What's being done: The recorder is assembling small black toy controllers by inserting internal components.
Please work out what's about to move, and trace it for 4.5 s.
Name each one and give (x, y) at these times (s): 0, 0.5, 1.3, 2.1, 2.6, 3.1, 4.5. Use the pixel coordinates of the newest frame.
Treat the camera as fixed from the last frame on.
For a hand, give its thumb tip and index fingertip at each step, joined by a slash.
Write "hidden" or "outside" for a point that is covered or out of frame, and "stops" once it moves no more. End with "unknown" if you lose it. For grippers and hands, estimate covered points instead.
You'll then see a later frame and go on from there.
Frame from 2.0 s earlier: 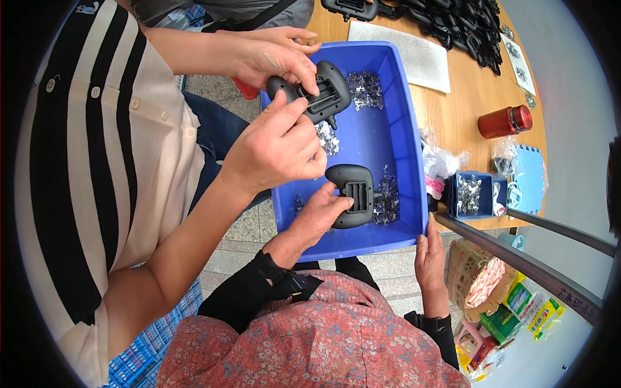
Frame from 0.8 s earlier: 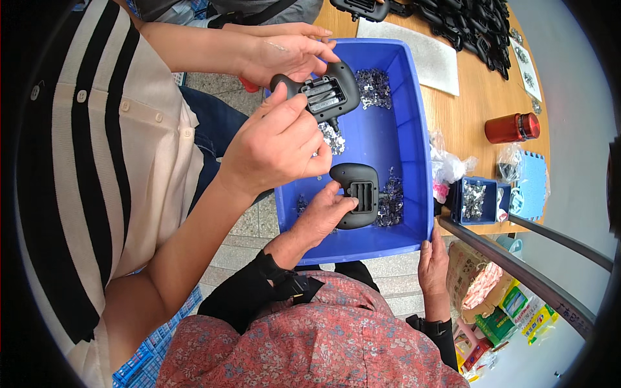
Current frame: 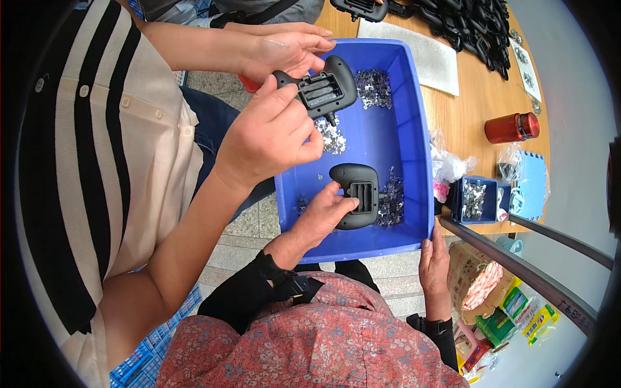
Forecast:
left hand: (356, 200)/(358, 184) (355, 202)/(359, 187) (353, 199)/(354, 185) (354, 203)/(358, 187) (352, 205)/(354, 188) (355, 206)/(358, 190) (366, 208)/(364, 186)
right hand: (426, 241)/(436, 225) (427, 235)/(440, 216) (426, 225)/(436, 205) stops

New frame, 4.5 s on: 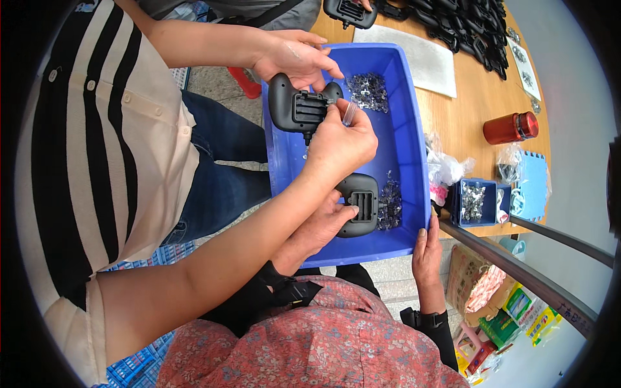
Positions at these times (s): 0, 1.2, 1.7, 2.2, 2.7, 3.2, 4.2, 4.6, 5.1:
left hand: (362, 213)/(360, 190) (356, 211)/(359, 197) (348, 193)/(350, 170) (352, 211)/(353, 185) (355, 209)/(356, 196) (355, 207)/(357, 196) stops

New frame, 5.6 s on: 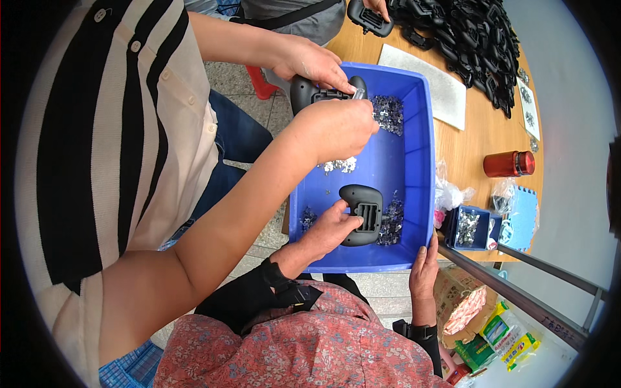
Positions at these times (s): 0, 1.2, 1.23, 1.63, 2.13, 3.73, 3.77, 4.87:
black toy controller shell: (362, 215) (361, 224) (360, 226) (355, 244) (338, 271) stops
left hand: (361, 221)/(363, 208) (360, 229)/(363, 217) (359, 230)/(363, 219) (352, 245)/(358, 232) (336, 270)/(346, 259) (339, 274)/(346, 265) stops

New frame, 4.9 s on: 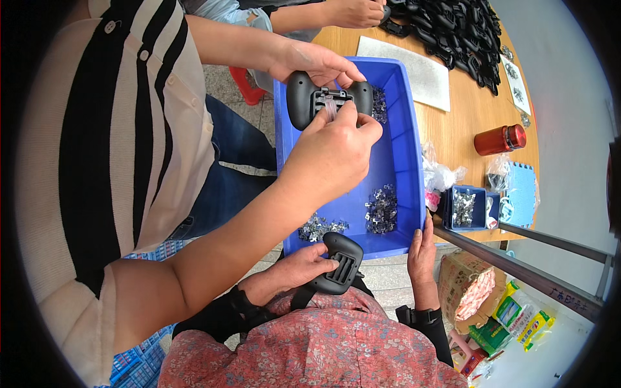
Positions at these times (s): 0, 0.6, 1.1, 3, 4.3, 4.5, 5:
black toy controller shell: (338, 264) (337, 264) (337, 263) (280, 259) (286, 261) (283, 253) (282, 255)
left hand: (337, 264)/(344, 255) (337, 265)/(345, 256) (337, 265)/(344, 255) (327, 229)/(344, 233) (280, 254)/(288, 238) stops
right hand: (419, 231)/(428, 213) (418, 230)/(427, 213) (419, 230)/(427, 213) (369, 226)/(353, 209) (373, 231)/(367, 223) (413, 209)/(413, 192) (423, 210)/(428, 190)

